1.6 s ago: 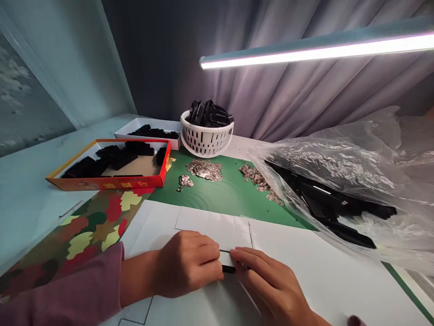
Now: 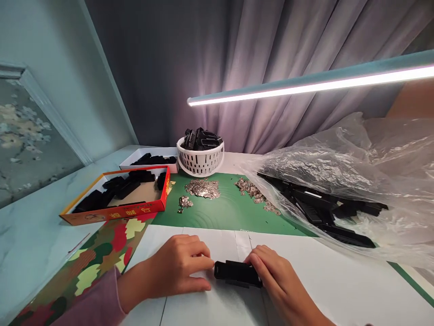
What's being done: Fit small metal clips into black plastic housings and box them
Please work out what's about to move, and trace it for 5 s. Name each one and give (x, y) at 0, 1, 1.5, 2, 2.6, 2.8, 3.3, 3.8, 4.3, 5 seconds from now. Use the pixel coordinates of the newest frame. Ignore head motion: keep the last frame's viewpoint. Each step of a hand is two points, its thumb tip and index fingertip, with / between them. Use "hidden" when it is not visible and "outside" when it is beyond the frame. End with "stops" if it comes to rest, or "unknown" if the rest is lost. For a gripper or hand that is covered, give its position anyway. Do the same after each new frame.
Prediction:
black plastic housing with white label: (238, 273) (240, 278) (240, 281) (240, 281) (224, 252) (225, 252) (222, 244) (224, 255) (226, 263) (234, 279)
small silver metal clip: hidden hidden hidden hidden (254, 253) (254, 251) (255, 249) (250, 248) (249, 253) (245, 256)
left hand: (211, 285)/(212, 270) (180, 211)/(179, 214) (220, 296)/(223, 305) (238, 309)/(224, 277) (212, 235)/(202, 255) (213, 236)/(203, 257) (215, 243)/(204, 260) (213, 263)/(220, 257) (217, 271)/(231, 260) (230, 284)/(238, 275)
right hand: (253, 254)/(250, 275) (247, 282)/(240, 266) outside/(247, 303) (251, 317)/(239, 315) (260, 256)/(256, 252) (260, 252)/(257, 249) (260, 249)/(259, 249) (255, 248)/(256, 255) (254, 252)/(257, 261) (250, 254)/(253, 262)

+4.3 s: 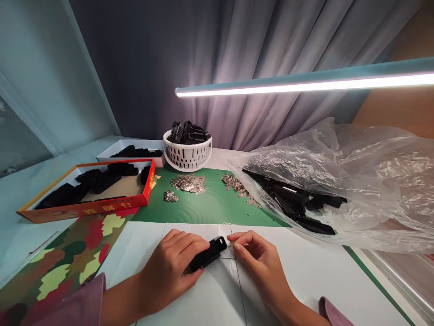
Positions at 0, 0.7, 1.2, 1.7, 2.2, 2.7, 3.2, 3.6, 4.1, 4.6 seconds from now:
black plastic housing with white label: (207, 254) (214, 268) (215, 270) (215, 272) (215, 275) (212, 270) (211, 289) (223, 300) (233, 307) (228, 283)
left hand: (199, 262)/(212, 251) (210, 274)/(218, 265) (213, 279)/(221, 267) (214, 282)/(221, 267) (214, 284)/(220, 272) (208, 277)/(214, 269) (199, 288)/(202, 264) (205, 273)/(218, 259) (218, 291)/(222, 276) (220, 295)/(214, 276)
right hand: (234, 242)/(237, 251) (230, 245)/(233, 252) (231, 244)/(234, 252) (232, 241)/(234, 250) (231, 246)/(234, 251) (228, 252)/(225, 261) (222, 284)/(207, 253) (229, 284)/(212, 241) (225, 270)/(207, 244) (220, 271)/(213, 250)

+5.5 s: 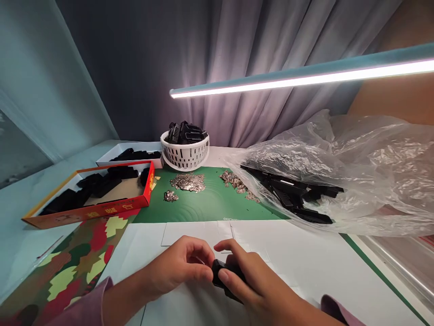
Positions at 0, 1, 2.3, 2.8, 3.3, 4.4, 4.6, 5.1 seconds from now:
black plastic housing with white label: (231, 280) (228, 284) (229, 278) (226, 271) (224, 270) (223, 268) (221, 279) (236, 265)
left hand: (219, 277)/(216, 270) (217, 260)/(207, 272) (220, 255)/(211, 268) (215, 256)/(210, 268) (220, 284)/(206, 263) (213, 276)/(204, 258) (211, 215)/(209, 213) (234, 185)/(235, 179)
right hand: (219, 272)/(212, 257) (219, 262)/(211, 260) (225, 259)/(217, 256) (224, 259)/(223, 258) (221, 267)/(222, 261) (221, 265)/(221, 261) (216, 267)/(220, 271) (248, 229)/(242, 234)

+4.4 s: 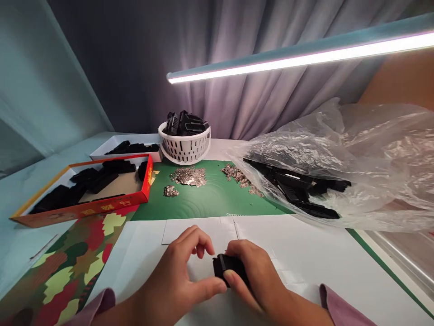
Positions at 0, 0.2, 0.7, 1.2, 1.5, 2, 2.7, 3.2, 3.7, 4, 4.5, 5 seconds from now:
black plastic housing with white label: (231, 271) (228, 281) (243, 265) (243, 265) (244, 268) (211, 249) (221, 281) (228, 296) (247, 278) (242, 276) (243, 277) (245, 282)
small silver metal clip: hidden hidden hidden hidden hidden (235, 237) (230, 250) hidden hidden hidden hidden hidden
left hand: (219, 278)/(209, 258) (215, 212)/(213, 210) (238, 179)/(238, 173) (239, 236)/(243, 237) (237, 272)/(245, 251) (215, 266)/(209, 246) (220, 295)/(234, 252) (225, 287)/(234, 250) (234, 273)/(236, 238) (226, 264)/(235, 247) (228, 270)/(234, 254) (231, 274)/(236, 258)
right hand: (228, 268)/(228, 261) (222, 269)/(225, 271) (255, 228)/(248, 232) (240, 236)/(232, 226) (256, 212)/(243, 200) (238, 242)/(236, 239) (236, 252)/(243, 266) (246, 275)/(229, 256) (238, 241)/(216, 243) (225, 260)/(219, 277) (224, 264)/(226, 282) (226, 268)/(225, 286)

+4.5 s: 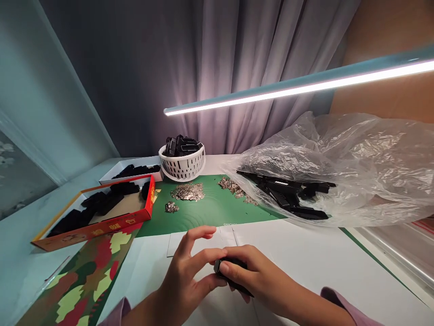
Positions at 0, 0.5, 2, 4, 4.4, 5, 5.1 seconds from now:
black plastic housing with white label: (233, 275) (236, 279) (235, 277) hidden (240, 255) (223, 240) (224, 239)
left hand: (221, 271)/(226, 255) (224, 273)/(227, 258) (226, 277)/(221, 270) unknown
right hand: (216, 264)/(220, 283) (218, 267)/(219, 286) (220, 308)/(226, 270) unknown

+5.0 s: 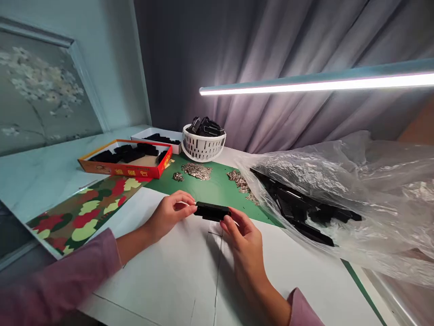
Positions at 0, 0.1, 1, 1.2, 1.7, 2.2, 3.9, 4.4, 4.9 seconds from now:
black plastic housing with white label: (212, 212) (213, 212) (212, 220) (210, 219) (201, 220) (200, 227) hidden hidden hidden
left hand: (195, 206)/(194, 208) (195, 206)/(194, 207) (186, 219)/(189, 219) (185, 216)/(190, 210) (191, 223)/(198, 210) (189, 226)/(199, 224) (119, 187)/(126, 176) (120, 157)/(122, 153) (131, 152)/(133, 149)
right hand: (225, 215)/(225, 208) (226, 215)/(227, 207) (224, 225)/(230, 212) (225, 224)/(229, 213) (217, 237)/(215, 226) (214, 241)/(203, 230) (283, 204)/(275, 197) (180, 205)/(167, 204) (136, 199)/(134, 193)

